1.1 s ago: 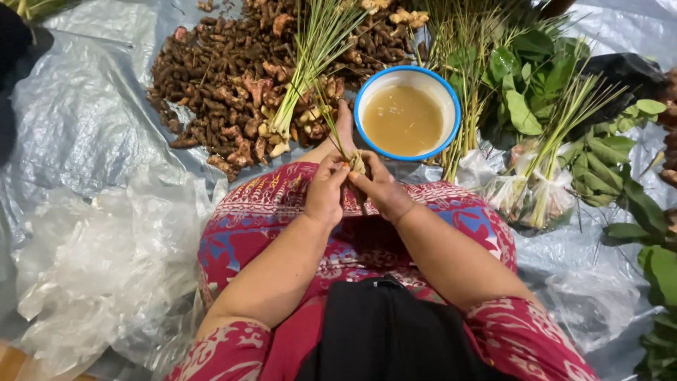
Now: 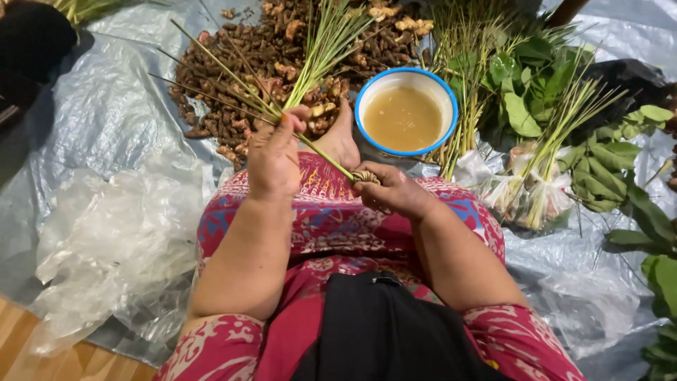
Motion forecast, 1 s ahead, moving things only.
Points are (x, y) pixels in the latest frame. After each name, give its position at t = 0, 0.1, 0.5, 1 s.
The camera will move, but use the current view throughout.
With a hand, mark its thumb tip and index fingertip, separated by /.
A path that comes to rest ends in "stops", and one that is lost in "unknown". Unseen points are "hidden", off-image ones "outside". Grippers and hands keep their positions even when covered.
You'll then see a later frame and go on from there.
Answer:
coiled lemongrass bundle: (366, 178) (367, 176) (397, 144) (363, 159)
long green lemongrass stalk: (273, 117) (269, 114) (239, 103) (306, 114)
left hand: (281, 112)/(298, 132) (272, 110)/(288, 128) (254, 104)/(272, 109) (341, 134)/(348, 136)
right hand: (359, 185)/(354, 185) (359, 186)/(355, 188) (402, 139)/(394, 133) (355, 170)/(357, 165)

